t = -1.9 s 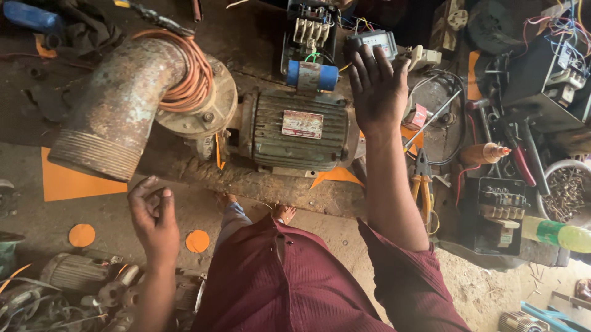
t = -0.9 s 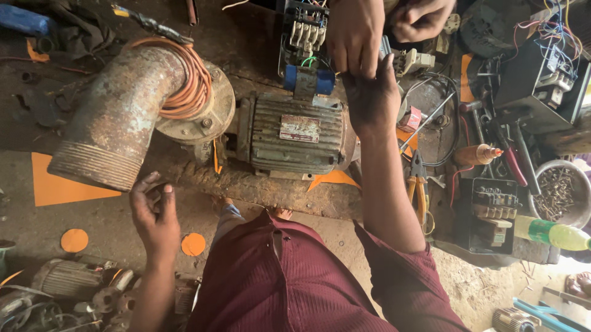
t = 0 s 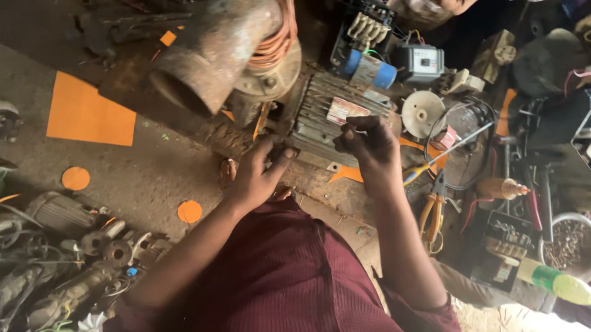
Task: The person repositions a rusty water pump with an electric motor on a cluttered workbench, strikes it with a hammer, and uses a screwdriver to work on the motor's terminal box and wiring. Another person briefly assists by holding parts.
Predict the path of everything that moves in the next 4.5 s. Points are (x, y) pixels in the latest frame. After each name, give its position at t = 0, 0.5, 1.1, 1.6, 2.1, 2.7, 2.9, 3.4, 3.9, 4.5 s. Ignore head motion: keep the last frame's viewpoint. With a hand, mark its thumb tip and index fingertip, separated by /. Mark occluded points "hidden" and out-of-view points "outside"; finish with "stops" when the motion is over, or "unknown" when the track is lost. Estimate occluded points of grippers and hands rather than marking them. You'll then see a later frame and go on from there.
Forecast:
left hand: (291, 152)/(289, 148) (236, 152)/(237, 147) (204, 127)/(207, 121) (209, 129)/(196, 55) (230, 110)/(209, 76) (215, 104)/(205, 76) (193, 118)/(198, 76) (193, 131)/(177, 56) (199, 132)/(192, 59) (190, 116)/(181, 52)
right hand: (349, 133)/(351, 125) (320, 63)/(318, 53) (314, 81)/(318, 67) (317, 89)/(323, 77) (316, 87)/(325, 82) (312, 83)/(318, 77) (307, 83)/(311, 76) (298, 87)/(302, 79) stops

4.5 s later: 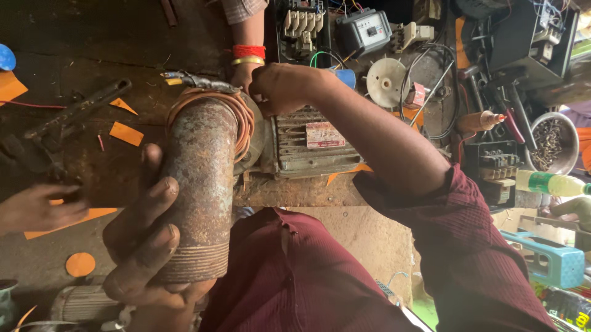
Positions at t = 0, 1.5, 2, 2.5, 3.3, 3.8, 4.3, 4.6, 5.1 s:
left hand: (200, 272)/(166, 231) (200, 284)/(175, 229) (226, 255)/(169, 230) (211, 252)/(163, 221) (199, 214)/(197, 192) (284, 205)/(288, 195) (264, 197)/(267, 187) (256, 178)/(266, 173) (264, 180)/(259, 175)
right hand: (261, 111)/(257, 98) (256, 108)/(259, 98) (312, 41)/(307, 39) (402, 22)/(373, 8) (352, 98)/(362, 99) (292, 208)/(287, 204) (325, 139)/(318, 129) (328, 115)/(319, 115) (324, 110)/(322, 106)

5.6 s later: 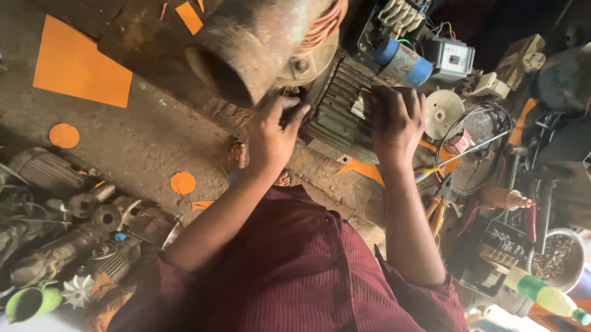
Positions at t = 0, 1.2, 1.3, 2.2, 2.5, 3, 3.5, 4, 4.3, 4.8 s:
left hand: (306, 108)/(295, 102) (302, 104)/(289, 108) (298, 111)/(290, 110) (288, 117)/(302, 105) (289, 115)/(290, 114) (282, 121)/(283, 116) (282, 118)/(282, 117) (284, 119)/(280, 118) (282, 121)/(279, 116) (278, 118)/(275, 115)
right hand: (376, 96)/(379, 91) (369, 96)/(378, 93) (369, 97)/(377, 94) (372, 102)/(383, 95) (364, 105)/(378, 96) (356, 99)/(370, 86) stops

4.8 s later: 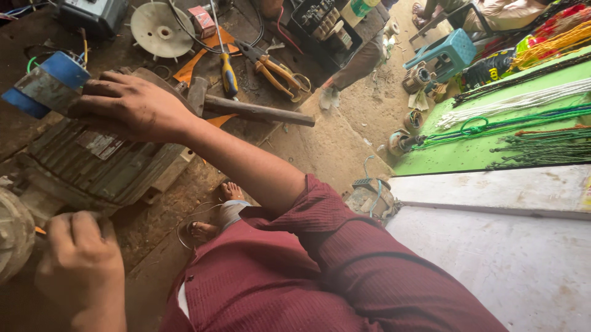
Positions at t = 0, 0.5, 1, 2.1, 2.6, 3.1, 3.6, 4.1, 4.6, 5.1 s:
left hand: (93, 225)/(87, 229) (103, 234)/(96, 239) (150, 235)/(141, 227) (111, 198)/(109, 197) (121, 198)/(117, 196) stops
right hand: (83, 128)/(66, 107) (72, 132)/(47, 106) (157, 233)/(136, 219) (151, 144)/(143, 141) (141, 117)/(140, 115) (148, 116)/(150, 115) (147, 115)/(150, 113) (149, 115)/(152, 114) (148, 118)/(152, 116) (149, 119)/(150, 119)

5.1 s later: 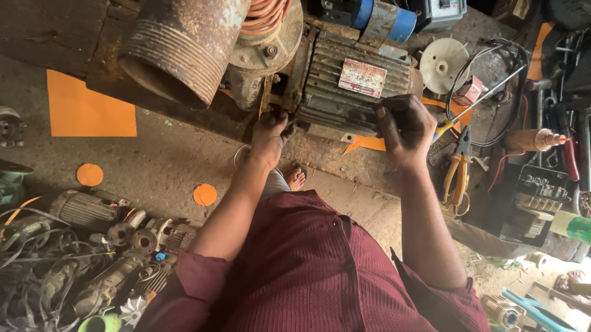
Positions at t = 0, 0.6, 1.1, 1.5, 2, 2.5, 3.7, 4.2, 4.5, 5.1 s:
hammer with dark wooden handle: hidden hidden (439, 179) (439, 179) (419, 170) (407, 164) (548, 142) (500, 176) (496, 173) (441, 169)
left hand: (286, 110)/(285, 103) (278, 118)/(275, 109) (276, 119)/(271, 106) (277, 115)/(272, 105) (283, 108)/(281, 100) (270, 126)/(267, 118) (115, 84)/(104, 66) (121, 103)/(112, 87) (130, 106)/(122, 90) (196, 64)/(204, 50)
right hand: (381, 108)/(381, 109) (374, 116)/(379, 112) (369, 118)/(376, 114) (369, 119)/(375, 115) (384, 136)/(389, 132) (397, 177)/(415, 170) (494, 174)/(507, 161) (466, 190)/(478, 184) (467, 198)/(499, 186) (423, 195)/(447, 177)

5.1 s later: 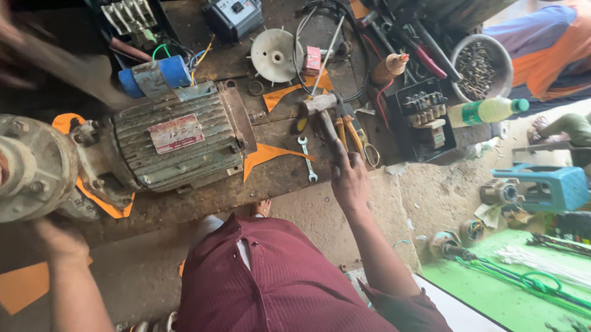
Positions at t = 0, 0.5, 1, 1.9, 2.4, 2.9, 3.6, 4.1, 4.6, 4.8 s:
slim steel spanner: hidden hidden hidden hidden (438, 53) (335, 73) (160, 133) hidden hidden hidden
left hand: (40, 198)/(46, 177) (83, 190)/(72, 171) (108, 184)/(115, 175) (72, 210)/(72, 209) (95, 285)/(98, 285) (115, 221)/(114, 212) (136, 211)/(139, 193) (135, 222)/(127, 194) (145, 223)/(144, 208) (143, 225)/(151, 213)
right hand: (334, 166)/(339, 140) (283, 168)/(286, 155) (245, 201)/(247, 194) (400, 76)/(408, 71) (410, 56)/(412, 56) (337, 102)/(336, 99) (158, 153)/(162, 150) (202, 189)/(200, 181) (147, 168)/(142, 149) (161, 200)/(161, 182)

